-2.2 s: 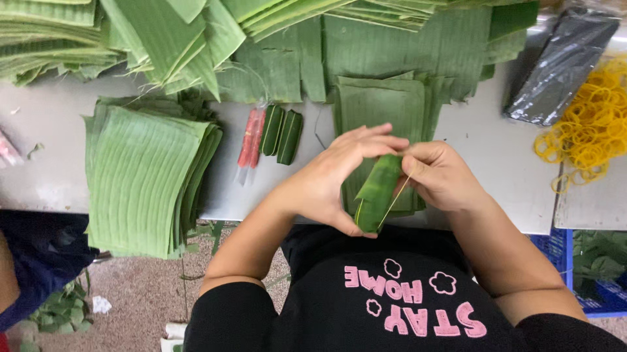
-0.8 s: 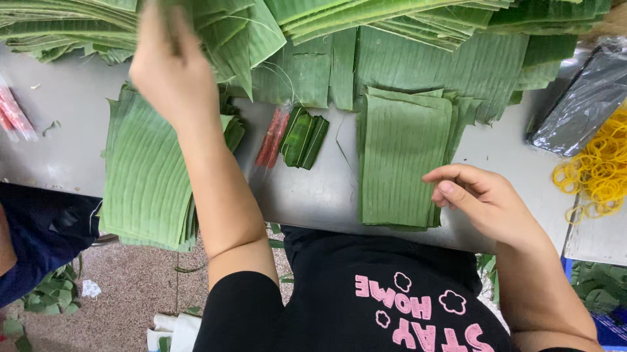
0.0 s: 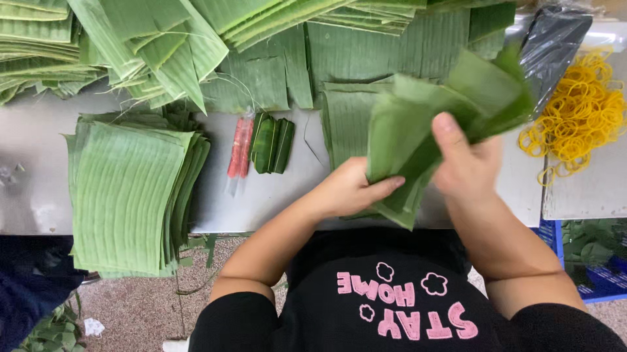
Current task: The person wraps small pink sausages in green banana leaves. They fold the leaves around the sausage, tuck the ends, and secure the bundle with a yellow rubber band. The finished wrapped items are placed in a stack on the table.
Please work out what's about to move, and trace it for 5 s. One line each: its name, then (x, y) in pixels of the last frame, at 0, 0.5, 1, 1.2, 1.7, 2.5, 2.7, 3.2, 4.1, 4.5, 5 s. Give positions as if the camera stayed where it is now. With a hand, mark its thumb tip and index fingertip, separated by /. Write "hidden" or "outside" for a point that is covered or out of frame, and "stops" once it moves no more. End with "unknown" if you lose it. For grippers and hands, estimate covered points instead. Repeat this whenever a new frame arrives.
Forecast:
bunch of banana leaf scraps: (436, 122) (387, 163) (380, 187) (387, 156) (370, 149) (372, 139) (372, 139) (372, 139) (374, 138) (370, 130) (368, 166)
pink sausage in plastic: (237, 147) (237, 147) (237, 147) (237, 147) (222, 126) (373, 174) (371, 173) (372, 176) hidden hidden hidden
banana leaf wrapper: (350, 127) (350, 127) (350, 127) (350, 127) (350, 127) (350, 127) (350, 127) (350, 127) (350, 127) (350, 127) (386, 159)
left hand: (396, 178)/(403, 166) (390, 158)/(403, 160) (375, 199)/(373, 185) (282, 157)/(276, 143) (227, 143)/(215, 133) (352, 173)/(357, 160) (348, 170)/(350, 160) (345, 177)/(338, 183) (371, 179)/(371, 161) (367, 168)/(367, 156) (362, 233)/(363, 214)
right hand: (430, 129)/(428, 112) (382, 269)/(352, 224) (381, 185)/(385, 173) (400, 175)/(391, 161) (363, 197)/(357, 171) (397, 192)/(399, 172) (389, 197)/(387, 174) (394, 179)/(402, 186) (384, 178)/(381, 156) (382, 164)/(374, 148) (382, 203)/(374, 175)

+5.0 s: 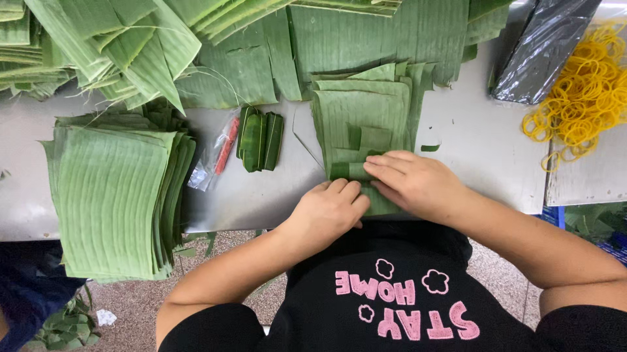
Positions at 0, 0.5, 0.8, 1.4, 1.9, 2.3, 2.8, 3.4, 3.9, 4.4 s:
bunch of banana leaf scraps: (361, 156) (360, 153) (365, 141) hidden hidden hidden hidden hidden hidden hidden
banana leaf wrapper: (362, 156) (364, 164) (365, 158) (359, 155) (362, 142) (357, 113) (374, 118) (367, 150) (397, 163) (392, 188)
left hand: (358, 226)/(358, 206) (362, 221)/(362, 192) (358, 165)/(352, 154) (361, 171)/(356, 156) (357, 156)/(357, 144) (351, 133)/(348, 111) (357, 129)/(346, 97) (364, 158)/(370, 130) (379, 193)/(373, 112) (384, 192)/(388, 136)
right hand: (377, 193)/(368, 166) (382, 214)/(368, 164) (375, 165)/(377, 149) (371, 173)/(366, 152) (371, 160)/(367, 137) (375, 142)/(360, 118) (371, 132)/(367, 90) (381, 187)/(369, 141) (400, 202)/(392, 127) (382, 204)/(375, 160)

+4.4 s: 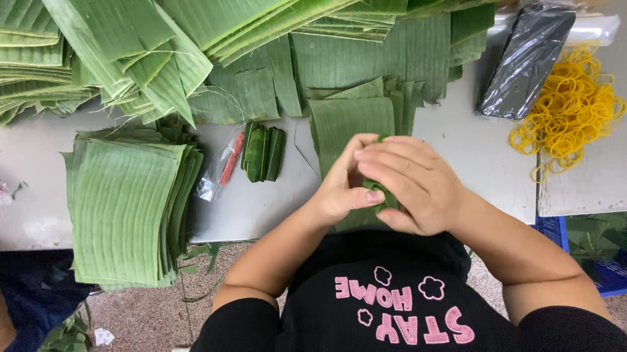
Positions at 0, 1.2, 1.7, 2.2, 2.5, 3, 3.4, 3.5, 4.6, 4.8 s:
banana leaf wrapper: (379, 186) (395, 192) (410, 207) (379, 188) (368, 184) (370, 181) (357, 154) (345, 147) (354, 154) (355, 158)
yellow rubber band: hidden hidden hidden hidden (604, 102) (470, 113) (371, 158) (362, 167) (344, 180) (356, 184)
left hand: (378, 196)/(382, 144) (387, 214)/(399, 160) (398, 206)/(418, 184) (392, 222)/(371, 146) (380, 219)/(360, 142) (376, 221)/(367, 142) (355, 182)/(355, 120) (347, 176)/(347, 118) (342, 194)/(357, 117) (331, 179)/(359, 125)
right hand: (375, 207)/(368, 166) (407, 169)/(393, 166) (422, 193)/(418, 187) (566, 100)/(577, 85) (586, 108)/(589, 98) (465, 117)/(469, 115) (377, 167)/(379, 163) (373, 170)/(373, 166) (358, 197)/(362, 198) (361, 202)/(366, 193)

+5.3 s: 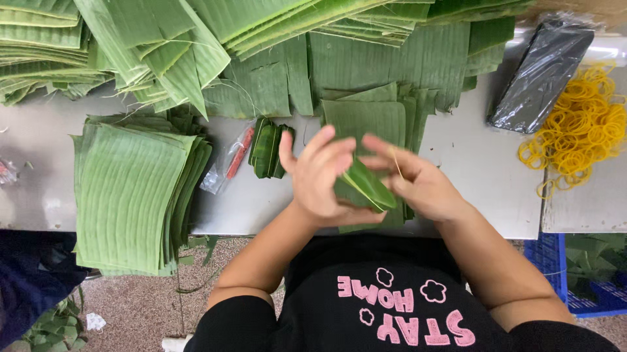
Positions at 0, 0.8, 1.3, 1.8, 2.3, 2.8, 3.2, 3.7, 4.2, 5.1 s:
pink sausage in plastic: (240, 153) (240, 153) (240, 153) (240, 153) (240, 153) (240, 153) (240, 153) (240, 153) (229, 136) (372, 184)
banana leaf wrapper: (367, 184) (351, 208) (302, 146) stops
bunch of banana leaf scraps: (157, 41) (157, 41) (157, 41) (79, 39) (426, 118) (421, 173) (389, 198) (386, 182) (368, 154) (369, 156)
yellow rubber band: (395, 164) (365, 178) hidden hidden hidden hidden hidden hidden hidden hidden
left hand: (391, 204)/(349, 149) (332, 236)/(353, 170) (249, 113)/(244, 96) (111, 46)/(73, 22) (385, 198)/(391, 166) (397, 160)/(411, 161) (394, 188)/(400, 178) (315, 181)/(312, 168) (244, 157)/(238, 144) (355, 184)/(344, 190)
right hand: (388, 184)/(372, 150) (379, 180)/(367, 183) (386, 175)/(376, 166) (395, 176)/(382, 169) (429, 129)/(434, 98) (443, 163)/(437, 137) (389, 180)/(404, 158) (408, 186)/(400, 173) (360, 206)/(355, 180) (390, 188)/(401, 188)

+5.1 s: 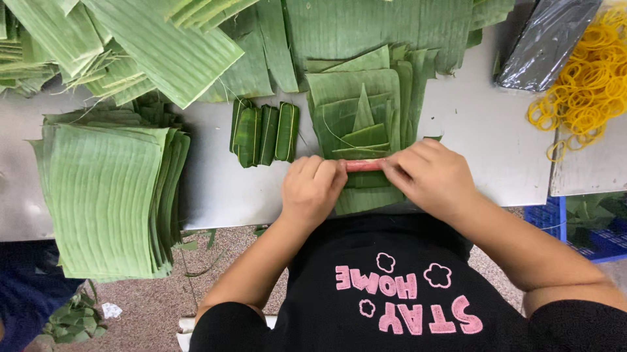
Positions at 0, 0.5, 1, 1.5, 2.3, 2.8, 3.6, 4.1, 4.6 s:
bunch of banana leaf scraps: (360, 135) (352, 130) (358, 133) (346, 139) (359, 146) hidden hidden hidden hidden
banana leaf wrapper: (358, 142) (358, 142) (358, 142) (349, 149) (350, 161) (361, 145) (354, 104) (387, 154) (376, 171)
left hand: (346, 167)/(335, 174) (349, 161)/(348, 151) (354, 152)/(350, 138) (364, 217)/(363, 192) (357, 150)/(349, 139) (356, 143)/(355, 130) (350, 114)/(345, 81) (388, 151)/(394, 110) (386, 174)/(384, 138)
right hand: (385, 169)/(396, 168) (374, 164)/(368, 151) (368, 153)/(367, 134) (370, 154)/(362, 137) (372, 172)/(364, 149) (366, 152)/(370, 131) (368, 110)/(359, 78) (405, 148)/(399, 71) (423, 136)/(412, 116)

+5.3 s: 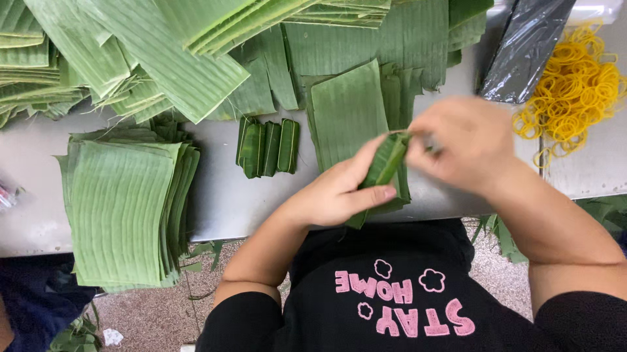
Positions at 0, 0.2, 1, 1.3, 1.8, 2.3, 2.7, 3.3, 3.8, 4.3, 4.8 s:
banana leaf wrapper: (379, 176) (380, 181) (386, 166) (400, 166) (379, 165) (384, 197) (397, 199) (403, 198) (408, 202) (380, 182) (383, 182)
yellow rubber band: hidden hidden hidden hidden hidden hidden hidden hidden hidden (613, 46) (533, 93)
left hand: (391, 199)/(399, 141) (393, 196)/(400, 138) (390, 178)/(375, 117) (398, 213)/(386, 124) (383, 183)/(385, 137) (384, 196)/(400, 170) (365, 194)/(401, 178) (387, 221)/(403, 161) (399, 218)/(401, 156) (390, 213)/(370, 145) (392, 215)/(374, 137)
right hand: (421, 131)/(427, 128) (487, 90)/(503, 71) (384, 200)/(387, 159) (409, 198)/(405, 147) (446, 116)/(459, 81) (382, 221)/(379, 179) (381, 200)/(377, 188) (403, 172)/(390, 165) (405, 167)/(393, 159) (606, 54)/(611, 47) (556, 87)/(554, 82)

